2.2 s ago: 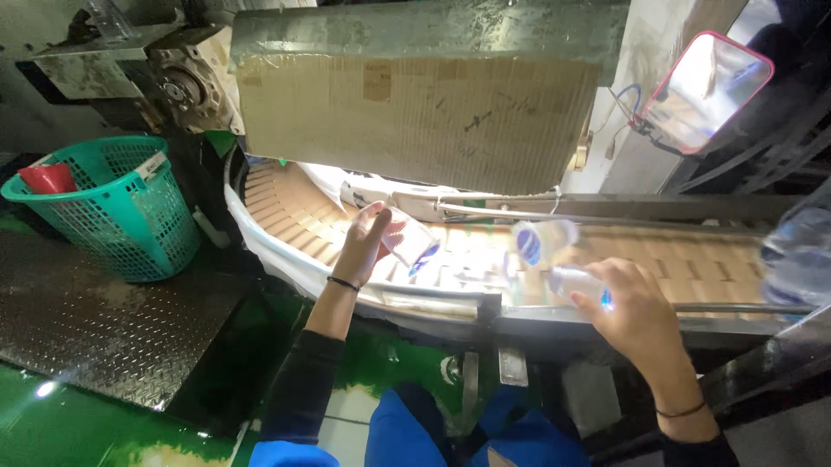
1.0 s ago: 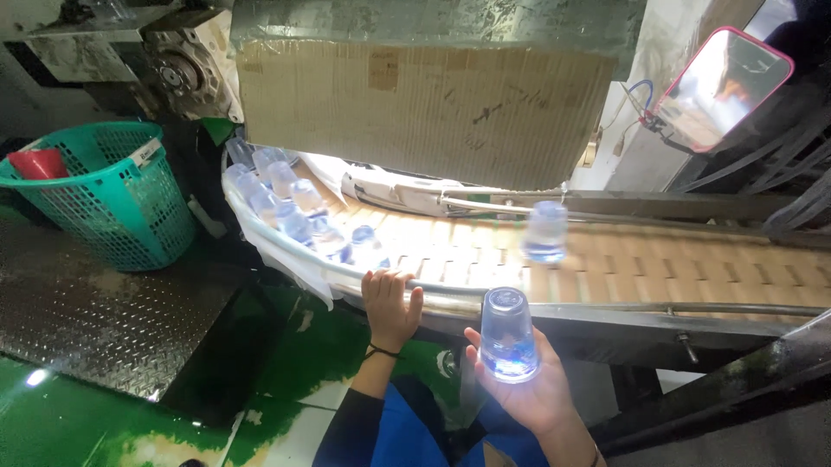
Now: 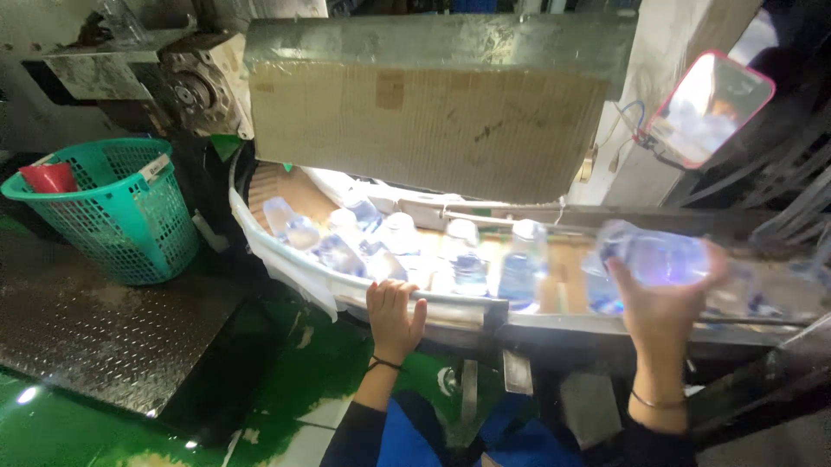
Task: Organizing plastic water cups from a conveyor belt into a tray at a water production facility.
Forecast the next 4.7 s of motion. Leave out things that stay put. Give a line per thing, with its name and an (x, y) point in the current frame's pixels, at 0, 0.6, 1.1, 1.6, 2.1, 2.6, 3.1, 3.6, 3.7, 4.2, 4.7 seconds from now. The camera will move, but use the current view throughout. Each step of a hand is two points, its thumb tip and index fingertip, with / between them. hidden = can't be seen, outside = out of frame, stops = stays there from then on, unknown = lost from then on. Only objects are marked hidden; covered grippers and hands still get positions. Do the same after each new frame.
clear plastic water cup: (656, 257) (508, 260) (517, 267) (696, 264) hidden hidden hidden hidden hidden hidden hidden
clear plastic water cup: hidden hidden hidden hidden (322, 250) (442, 283) (312, 349) (466, 392) (504, 396) (738, 392) (753, 419)
left hand: (426, 302)/(416, 289) (427, 301)/(415, 288) (426, 302)/(415, 290) (397, 291)/(397, 281) (347, 239)/(314, 222) (426, 234)/(443, 253) (294, 299)/(319, 315) (477, 388)/(456, 328) (461, 374)/(455, 319) (430, 313)/(407, 290) (427, 313)/(404, 292)
right hand: (609, 261)/(708, 240) (483, 278)/(541, 214) (508, 277)/(514, 248) (581, 306)/(589, 326) (586, 307)/(590, 331) (587, 309)/(586, 327) (553, 302)/(563, 298) (463, 428)/(453, 346) (491, 421)/(504, 345) (711, 380)/(784, 413) (725, 404)/(796, 448)

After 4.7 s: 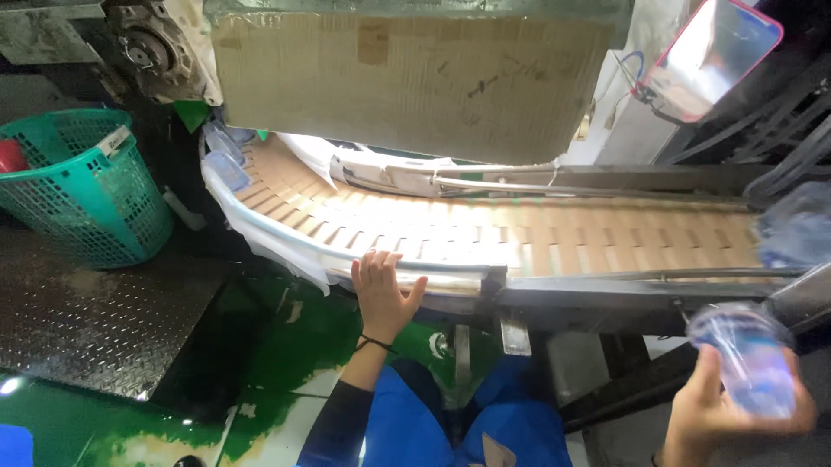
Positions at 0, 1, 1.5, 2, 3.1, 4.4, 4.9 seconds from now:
clear plastic water cup: (747, 361) (727, 385) (764, 365) (662, 190) hidden hidden hidden
left hand: (423, 277)/(399, 257) (421, 280)/(401, 259) (422, 279)/(400, 262) (422, 285)/(401, 263) (409, 283)/(400, 263) (249, 210)/(254, 194) (341, 208)/(350, 205)
right hand: (719, 348)/(788, 384) (688, 359)/(761, 403) (740, 355)/(805, 411) (644, 190)/(693, 174) (630, 250)/(637, 239) (652, 255)/(667, 285) (653, 259)/(657, 271)

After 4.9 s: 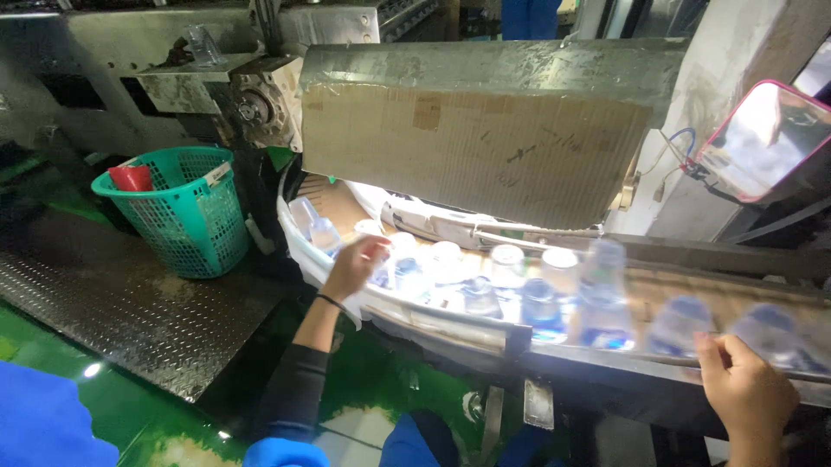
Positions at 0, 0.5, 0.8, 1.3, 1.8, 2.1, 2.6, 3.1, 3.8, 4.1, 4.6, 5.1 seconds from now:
clear plastic water cup: hidden (446, 270) (473, 271) (463, 254) (463, 254) (463, 254) hidden hidden hidden hidden hidden hidden
clear plastic water cup: hidden hidden hidden hidden hidden hidden hidden (478, 274) (327, 232) (442, 256) (657, 300) hidden
left hand: (382, 247)/(391, 246) (440, 261)/(433, 247) (450, 251)/(453, 238) (413, 267)/(399, 250) (312, 246)/(309, 254) (345, 259)/(343, 261) (360, 240)/(353, 236) (489, 286)/(480, 253) (344, 228)/(324, 219) (447, 258)/(443, 253) (359, 243)/(350, 233) (338, 238)/(320, 228)
right hand: (702, 338)/(709, 353) (705, 341)/(715, 371) (705, 340)/(715, 372) (703, 342)/(718, 374) (706, 341)/(718, 374) (705, 340)/(716, 371) (705, 339)/(713, 370) (699, 337)/(708, 367) (701, 338)/(713, 366) (706, 342)/(717, 372) (708, 340)/(721, 378) (707, 339)/(717, 373)

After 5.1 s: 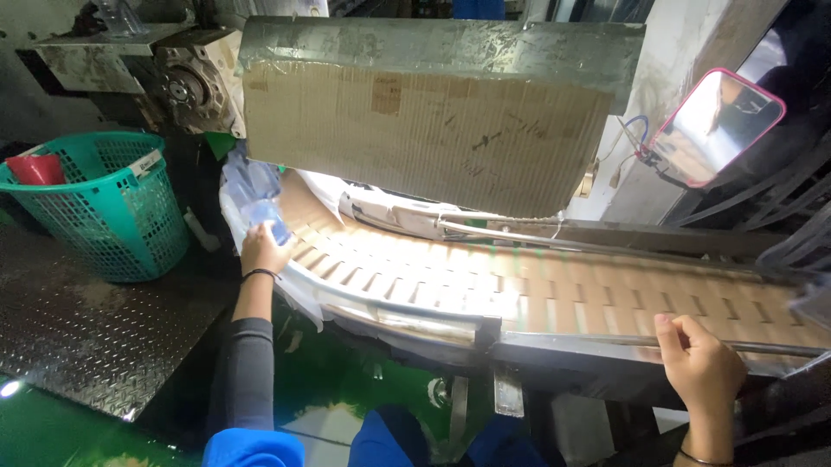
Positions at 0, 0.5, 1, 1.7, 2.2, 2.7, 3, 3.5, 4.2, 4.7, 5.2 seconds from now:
clear plastic water cup: hidden hidden (487, 271) (242, 202) (415, 251) (415, 251) (415, 251) hidden hidden hidden hidden
left hand: (295, 233)/(274, 222) (328, 268)/(334, 250) (484, 288)/(477, 240) (254, 205)/(227, 180) (387, 236)/(378, 205) (263, 240)/(254, 236) (283, 239)/(271, 230) (326, 245)/(308, 228) (308, 226)/(294, 223) (314, 224)/(306, 224) (314, 220)/(307, 224)
right hand: (664, 320)/(672, 350) (665, 321)/(675, 351) (662, 323)/(671, 351) (654, 324)/(666, 350) (659, 321)/(671, 353) (665, 319)/(672, 344) (662, 319)/(672, 347) (657, 324)/(661, 335) (577, 289)/(582, 268) (534, 291)/(536, 267) (643, 297)/(628, 279)

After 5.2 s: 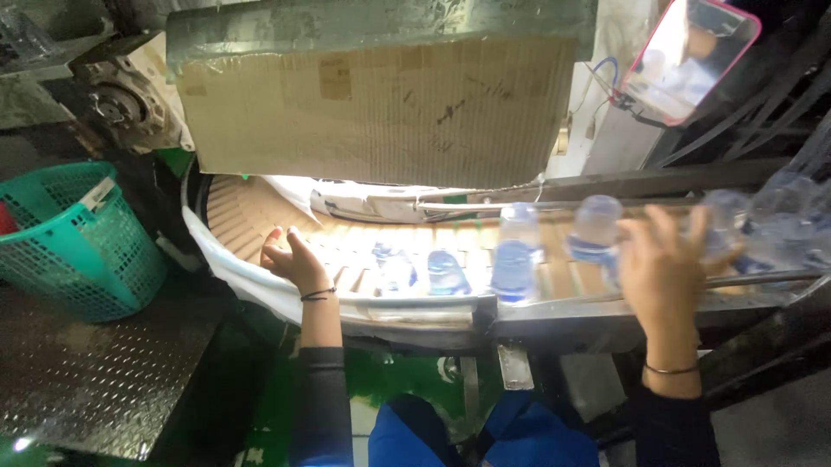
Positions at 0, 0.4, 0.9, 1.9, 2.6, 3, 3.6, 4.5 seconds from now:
clear plastic water cup: hidden hidden hidden hidden (320, 248) (471, 219) (362, 236) (718, 221)
clear plastic water cup: hidden hidden hidden hidden hidden (474, 275) (762, 213) hidden
left hand: (286, 230)/(280, 235) (295, 229)/(287, 232) (303, 225)/(278, 235) (395, 244)/(395, 232) (325, 258)/(314, 238) (460, 241)/(455, 223) (393, 243)/(358, 196) (253, 261)/(228, 249)
right hand: (633, 252)/(615, 236) (545, 247)/(547, 225) (570, 255)/(577, 236) (569, 256)/(575, 226) (608, 226)/(611, 231) (490, 300)/(482, 286) (737, 216)/(773, 194) (595, 232)/(608, 221)

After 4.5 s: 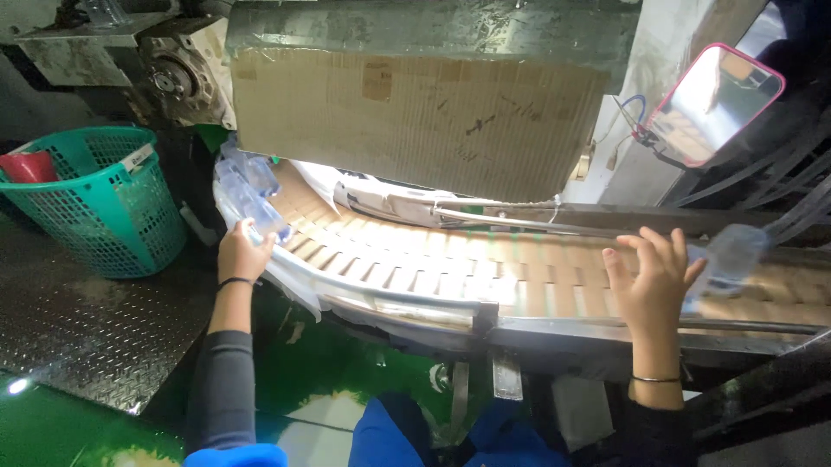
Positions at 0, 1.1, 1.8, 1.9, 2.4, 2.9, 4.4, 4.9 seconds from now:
clear plastic water cup: hidden (398, 260) (491, 246) (479, 235) (382, 226) (515, 260) hidden hidden
clear plastic water cup: hidden hidden hidden hidden hidden hidden (437, 274) (478, 224)
left hand: (276, 237)/(255, 222) (399, 250)/(395, 240) (480, 239)/(465, 208) (466, 220)/(448, 189) (392, 217)/(373, 198) (380, 241)/(373, 227) (426, 291)/(441, 260) (465, 229)/(437, 176)
right hand: (607, 254)/(622, 246) (615, 258)/(613, 256) (584, 277)/(606, 257) (609, 261)/(618, 250) (596, 266)/(634, 248) (607, 262)/(639, 233) (642, 254)/(640, 254) (605, 270)/(623, 251)

